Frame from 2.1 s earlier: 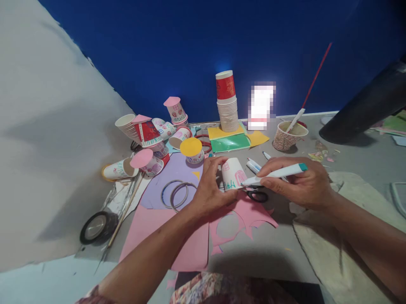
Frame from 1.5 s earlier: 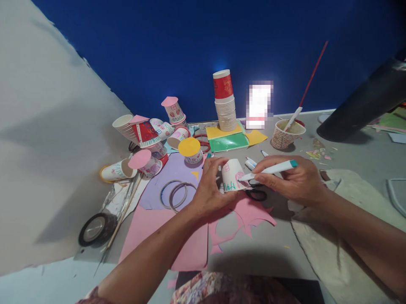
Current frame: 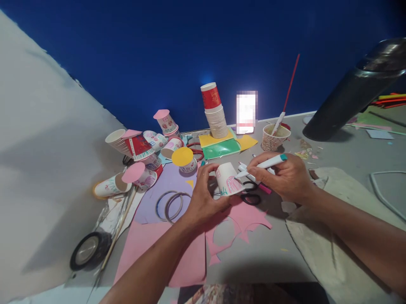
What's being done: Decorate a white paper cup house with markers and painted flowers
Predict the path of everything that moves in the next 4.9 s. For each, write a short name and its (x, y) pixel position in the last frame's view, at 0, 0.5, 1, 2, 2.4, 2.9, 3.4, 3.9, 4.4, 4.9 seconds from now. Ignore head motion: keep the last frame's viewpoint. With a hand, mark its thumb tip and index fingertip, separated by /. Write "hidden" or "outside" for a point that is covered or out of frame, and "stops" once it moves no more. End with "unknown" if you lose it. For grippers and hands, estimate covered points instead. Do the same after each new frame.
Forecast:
white marker with teal end: (261, 166) (262, 166) (265, 167) (263, 166) (264, 167) (261, 172) (258, 176) (257, 181) (273, 162) (264, 167)
right hand: (248, 167)/(251, 174) (249, 166)/(252, 174) (251, 168)/(254, 175) (250, 167)/(252, 173) (249, 167)/(251, 174) (246, 173)/(246, 179) (244, 178)/(244, 183) (242, 186)/(244, 191) (256, 163)/(258, 170) (251, 168)/(253, 175)

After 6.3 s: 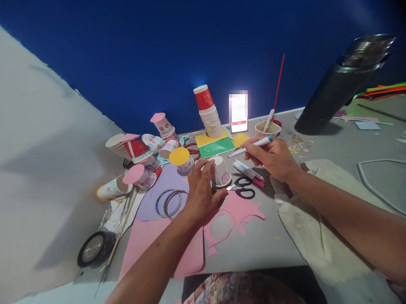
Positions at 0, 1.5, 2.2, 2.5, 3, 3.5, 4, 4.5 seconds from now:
white marker with teal end: (252, 146) (241, 146) (235, 151) (234, 152) (234, 154) (228, 157) (224, 161) (242, 151)
teal marker cap: (199, 162) (199, 162) (203, 157) (204, 155) (206, 152) (214, 156) (214, 160) (236, 146)
left hand: (224, 188)/(215, 162) (196, 178)/(202, 170) (195, 171)/(201, 170) (195, 164)/(200, 162) (200, 157)/(206, 153) (210, 158)/(216, 155) (210, 160)/(217, 160) (214, 164)/(216, 168)
right hand: (241, 145)/(244, 151) (243, 144)/(241, 143) (238, 152)/(235, 151) (236, 153)/(233, 151) (237, 157)/(233, 154) (235, 160)/(229, 159) (229, 161)/(224, 162) (250, 149)/(248, 148)

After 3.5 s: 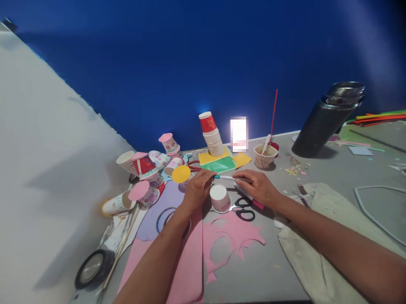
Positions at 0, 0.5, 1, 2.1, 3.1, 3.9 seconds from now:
white paper cup with pink and green drawings: (219, 198) (219, 198) (219, 198) (225, 182) (207, 196) (212, 199)
white marker with teal end: (230, 177) (226, 180) (243, 171) (240, 179) stops
teal marker cap: (217, 177) (217, 180) (237, 167) (234, 174) stops
left hand: (212, 178)/(218, 174) (213, 180)/(220, 179) (216, 186)/(218, 189) (221, 191)/(221, 170) (204, 208)/(195, 182) (210, 212)/(200, 186)
right hand: (236, 181)/(231, 180) (231, 182)/(226, 182) (250, 170)/(249, 168) (243, 175)/(244, 179) (246, 157)/(248, 169) (253, 196)/(249, 195)

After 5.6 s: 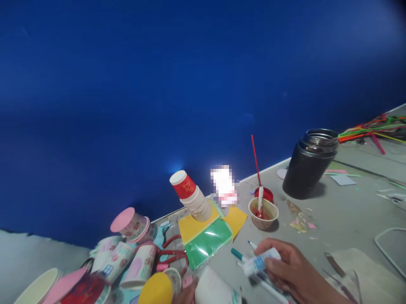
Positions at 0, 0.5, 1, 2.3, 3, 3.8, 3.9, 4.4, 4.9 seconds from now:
white and blue glue tube: (260, 262) (261, 259) (263, 256) (240, 273) (239, 264) (263, 233) (284, 229) (353, 303) outside

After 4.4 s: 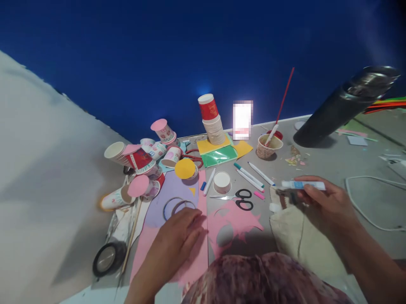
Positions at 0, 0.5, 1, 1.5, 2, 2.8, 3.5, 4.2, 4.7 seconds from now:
white and blue glue tube: (303, 185) (308, 195) (306, 192) (305, 190) (303, 191) (287, 189) (275, 199) stops
red paintbrush: (285, 97) (285, 97) (285, 97) (285, 97) (285, 97) (285, 97) (285, 97) (305, 97) (341, 93)
metal bangle: (184, 213) (185, 215) (185, 215) (178, 208) stops
left hand: (200, 225)/(204, 220) (185, 225)/(179, 203) (191, 220)/(179, 192) (184, 212)/(174, 191) (213, 202)/(212, 186) (217, 184)/(214, 163) (217, 190)/(211, 173) (221, 192)/(213, 173) (219, 192)/(213, 171)
right hand: (300, 184)/(297, 180) (307, 188)/(301, 192) (307, 185)/(299, 189) (306, 186)/(298, 187) (305, 185)/(297, 187) (283, 192)/(281, 187) (294, 137)/(290, 137) (285, 110)/(282, 117) (309, 104)/(303, 114)

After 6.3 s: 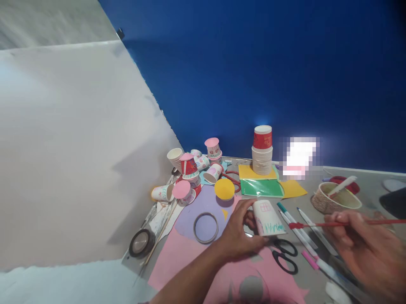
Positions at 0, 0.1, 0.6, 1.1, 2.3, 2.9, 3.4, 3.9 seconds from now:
red paintbrush: (346, 224) (357, 227) (386, 237) (372, 254) (374, 256) (376, 259) (380, 261) (381, 262)
left hand: (270, 245)/(260, 203) (267, 244)/(261, 204) (265, 236)/(262, 205) (264, 237)/(267, 208) (264, 237)/(266, 208) (265, 238)/(266, 208) (268, 238)/(265, 205) (269, 239)/(266, 206)
right hand: (343, 215)/(339, 223) (341, 214)/(336, 222) (326, 221)/(320, 222) (319, 230)/(310, 236) stops

